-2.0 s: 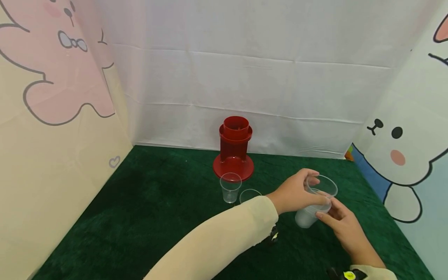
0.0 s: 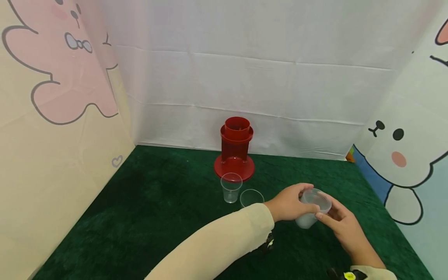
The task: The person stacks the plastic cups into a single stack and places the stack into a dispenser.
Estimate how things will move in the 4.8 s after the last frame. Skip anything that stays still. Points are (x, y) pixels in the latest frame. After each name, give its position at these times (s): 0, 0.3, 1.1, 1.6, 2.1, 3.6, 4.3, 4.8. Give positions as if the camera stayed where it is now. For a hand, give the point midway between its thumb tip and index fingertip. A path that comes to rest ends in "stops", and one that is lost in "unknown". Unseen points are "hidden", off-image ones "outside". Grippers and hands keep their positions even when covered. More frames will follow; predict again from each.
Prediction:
left hand: (316, 196) (315, 197) (315, 197) (313, 191) (300, 185) (233, 164) (225, 172) (228, 179)

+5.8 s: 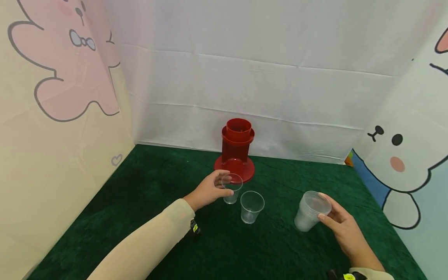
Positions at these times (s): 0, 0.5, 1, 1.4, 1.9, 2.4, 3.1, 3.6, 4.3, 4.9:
clear plastic cup: (232, 189) (231, 187) (231, 184) (234, 177) (249, 171) (270, 172) (301, 179) (323, 182) (331, 185) (327, 189)
left hand: (230, 181) (229, 179) (229, 176) (233, 171) (247, 164) (269, 164) (301, 170) (323, 173) (331, 176) (328, 181)

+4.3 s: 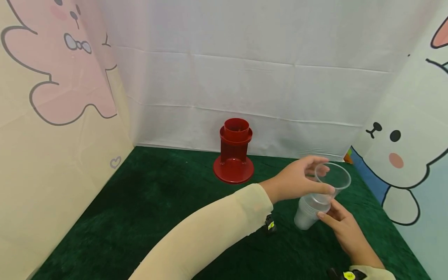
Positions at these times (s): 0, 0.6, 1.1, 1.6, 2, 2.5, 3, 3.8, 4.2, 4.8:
clear plastic cup: (328, 184) (324, 188) (316, 199) (313, 204) (313, 205) hidden hidden hidden hidden hidden
left hand: (329, 174) (326, 179) (318, 191) (315, 198) (314, 199) (313, 195) (309, 189) (296, 183) (282, 185) (258, 185)

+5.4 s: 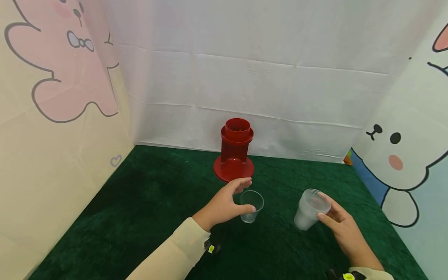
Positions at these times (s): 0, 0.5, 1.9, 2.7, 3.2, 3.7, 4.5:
clear plastic cup: (251, 206) (251, 206) (252, 207) (259, 204) (264, 201) (274, 199) (292, 183)
left hand: (252, 192) (250, 198) (253, 200) (260, 197) (263, 196) (274, 192) (291, 176)

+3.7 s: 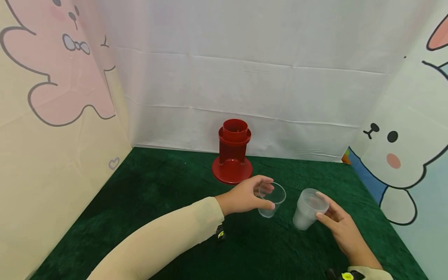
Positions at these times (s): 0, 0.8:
clear plastic cup: (270, 200) (288, 184)
left hand: (272, 193) (289, 176)

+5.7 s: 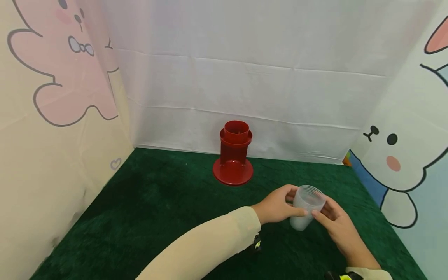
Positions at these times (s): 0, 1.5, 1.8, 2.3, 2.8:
stack of clear plastic cups: (306, 208) (246, 168) (242, 155) (240, 129) (239, 108)
left hand: (303, 201) (241, 159) (239, 145) (235, 118) (234, 97)
right hand: (312, 198) (248, 157) (245, 144) (241, 118) (240, 97)

